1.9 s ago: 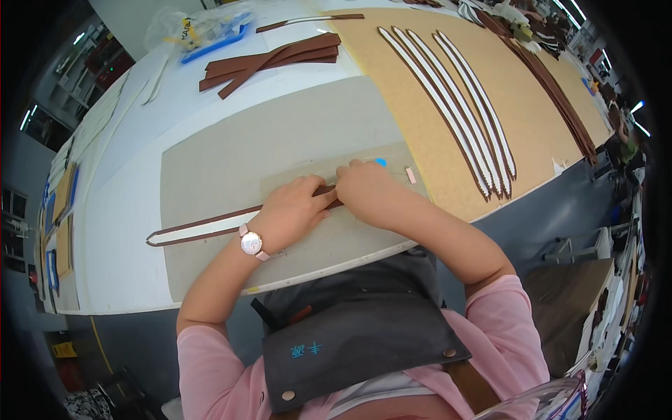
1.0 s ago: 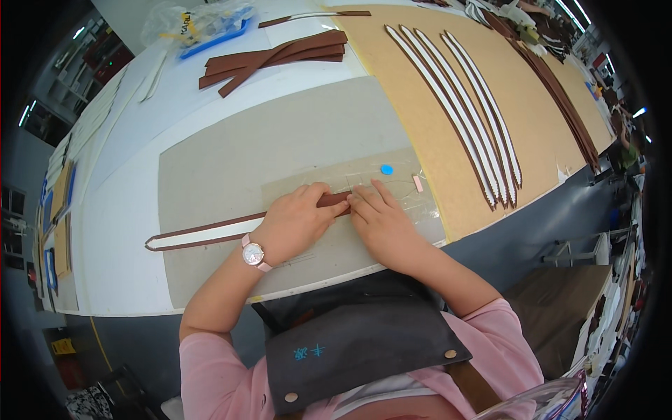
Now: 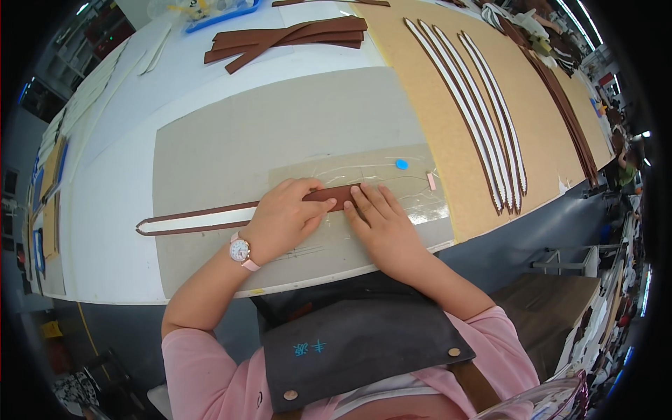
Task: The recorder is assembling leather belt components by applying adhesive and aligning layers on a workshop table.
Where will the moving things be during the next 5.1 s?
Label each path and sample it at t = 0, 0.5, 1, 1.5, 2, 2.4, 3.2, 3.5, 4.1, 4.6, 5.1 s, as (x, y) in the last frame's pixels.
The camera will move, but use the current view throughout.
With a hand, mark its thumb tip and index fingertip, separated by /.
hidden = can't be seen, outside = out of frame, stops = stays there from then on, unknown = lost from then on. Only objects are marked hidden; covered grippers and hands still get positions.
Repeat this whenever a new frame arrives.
brown leather strap with white lining: (250, 213) (249, 214) (247, 220) (244, 228) (238, 226) (246, 227) (249, 219) (252, 217) (253, 216) (251, 216) (245, 222)
left hand: (318, 213)/(333, 203) (314, 218)/(318, 204) (325, 214)/(319, 191) (323, 211)/(333, 201) (311, 201)/(321, 194) (318, 218)/(332, 193) (306, 223)/(318, 193) (308, 224)/(321, 195) (306, 223)/(317, 194) (304, 223)/(317, 196) (293, 223)/(295, 215)
right hand: (365, 230)/(351, 204) (343, 229)/(341, 199) (353, 205)/(360, 175) (365, 190)/(356, 203) (371, 199)/(365, 232) (395, 165)/(383, 201) (383, 211)/(379, 197) (385, 214)/(374, 197) (385, 214)/(373, 195) (381, 221)/(364, 201) (386, 216)/(369, 200)

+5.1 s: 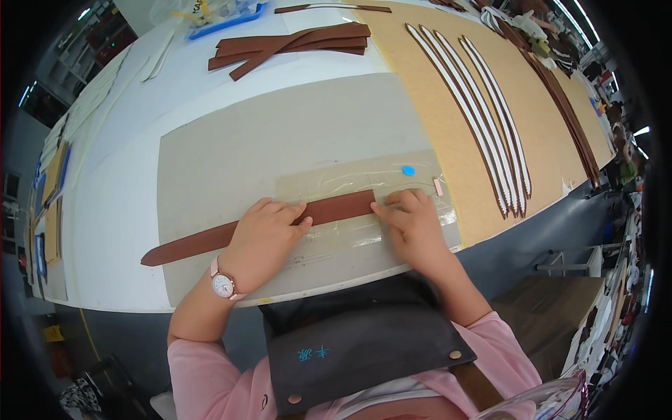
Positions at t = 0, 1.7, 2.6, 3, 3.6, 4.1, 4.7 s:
brown leather strap with white lining: (252, 230) (244, 230) (243, 231) (250, 236) (278, 178) (329, 226) (324, 214)
small round blue marking tool: (408, 170) (326, 197) (368, 169) (386, 158) (382, 153) stops
left hand: (300, 231)/(302, 223) (297, 235)/(304, 225) (296, 231)/(302, 228) (307, 227)/(309, 205) (192, 165)/(201, 163) (324, 238)/(334, 199) (303, 231)/(319, 204)
right hand: (393, 222)/(376, 207) (328, 205)/(331, 200) (325, 221)/(321, 214) (390, 168)/(394, 146) (338, 238)/(321, 176) (362, 232)/(358, 197) (385, 231)/(395, 202)

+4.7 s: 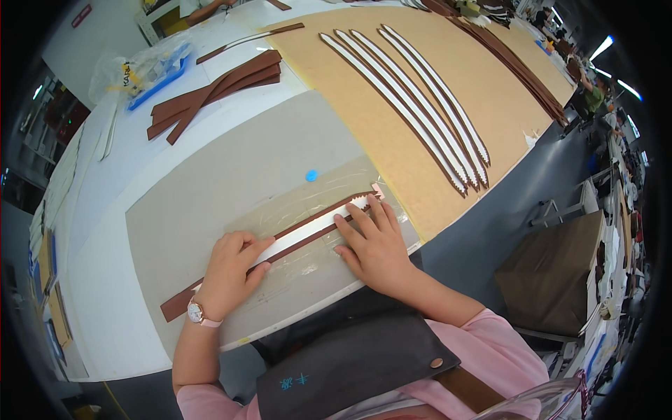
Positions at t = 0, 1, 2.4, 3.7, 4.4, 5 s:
brown leather strap with white lining: (275, 249) (278, 241) (277, 242) (247, 259) (249, 264) (240, 266)
left hand: (262, 269)/(268, 241) (271, 262)/(291, 242) (288, 250)/(312, 231) (289, 252)/(313, 234) (273, 263)/(269, 237) (290, 251)/(307, 232)
right hand: (340, 248)/(340, 218) (341, 240)/(340, 215) (341, 239)/(340, 216) (329, 231)/(318, 212) (327, 226)/(330, 227) (328, 231)/(325, 223)

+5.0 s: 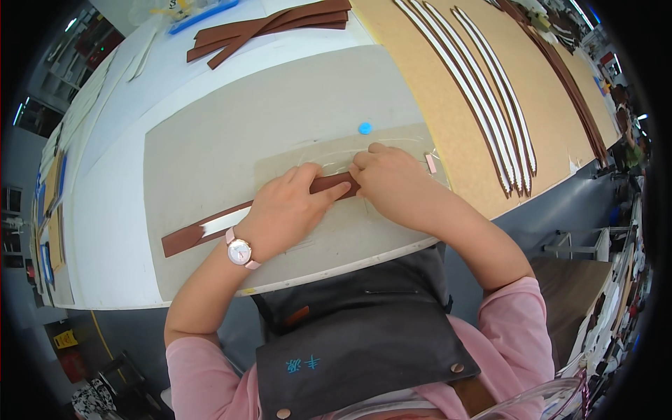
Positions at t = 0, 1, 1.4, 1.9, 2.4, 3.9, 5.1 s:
brown leather strap with white lining: (262, 208) (261, 211) (258, 213) (256, 216) (255, 215) (243, 234) (255, 209)
left hand: (321, 203)/(345, 187) (308, 214)/(323, 201) (304, 217)/(323, 203) (299, 220)/(310, 202) (291, 226)/(298, 206) (320, 208)/(321, 207) (326, 213)/(329, 176)
right hand: (365, 192)/(365, 182) (362, 220)/(362, 195) (353, 230)/(352, 197) (341, 228)/(343, 197) (353, 221)/(353, 190) (348, 205)/(358, 235) (388, 161)/(377, 193)

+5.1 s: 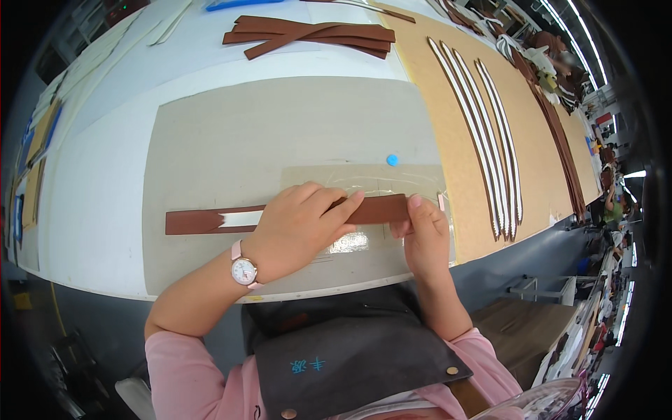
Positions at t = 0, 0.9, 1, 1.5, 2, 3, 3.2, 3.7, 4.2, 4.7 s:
brown leather strap with white lining: (278, 216) (300, 203) (302, 202) (317, 205) (332, 206) (283, 211) (273, 210) (251, 213) (234, 212) (233, 212)
small round blue marking tool: (393, 160) (393, 160) (393, 160) (393, 160) (393, 160) (393, 160) (393, 159) (369, 164) (322, 203) (320, 204)
left hand: (347, 232)/(361, 199) (325, 228)/(341, 199) (325, 229)/(340, 201) (322, 230)/(337, 202) (320, 229)/(336, 200) (299, 232)/(299, 222) (301, 229)/(302, 221) (303, 234)/(302, 224) (295, 240)/(307, 228) (295, 239)/(306, 228)
right hand: (415, 196)/(398, 222) (392, 228)/(386, 210) (391, 228)/(383, 208) (390, 228)/(378, 208) (380, 235)/(374, 214) (390, 207)/(388, 190) (397, 165)/(397, 154) (369, 167)/(368, 165) (326, 203)/(325, 198) (323, 204)/(325, 201)

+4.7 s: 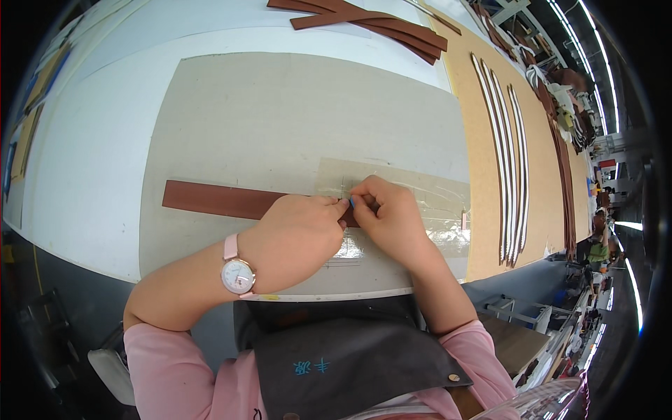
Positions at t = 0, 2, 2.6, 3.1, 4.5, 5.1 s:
brown leather strap with white lining: (277, 205) (342, 211) (426, 35) stops
small round blue marking tool: (352, 203) (451, 191) stops
brown leather strap with white lining: (504, 152) (504, 152) (497, 158) (483, 152) (352, 214) (294, 206)
left hand: (321, 237)/(333, 225) (311, 204)/(308, 194) (397, 129)/(428, 112) (455, 239)/(489, 241) unknown
right hand: (355, 202)/(357, 200) (464, 226)/(476, 211) (481, 239)/(491, 230) (474, 249)/(477, 240) (440, 255)/(444, 247) (420, 241)/(428, 229)

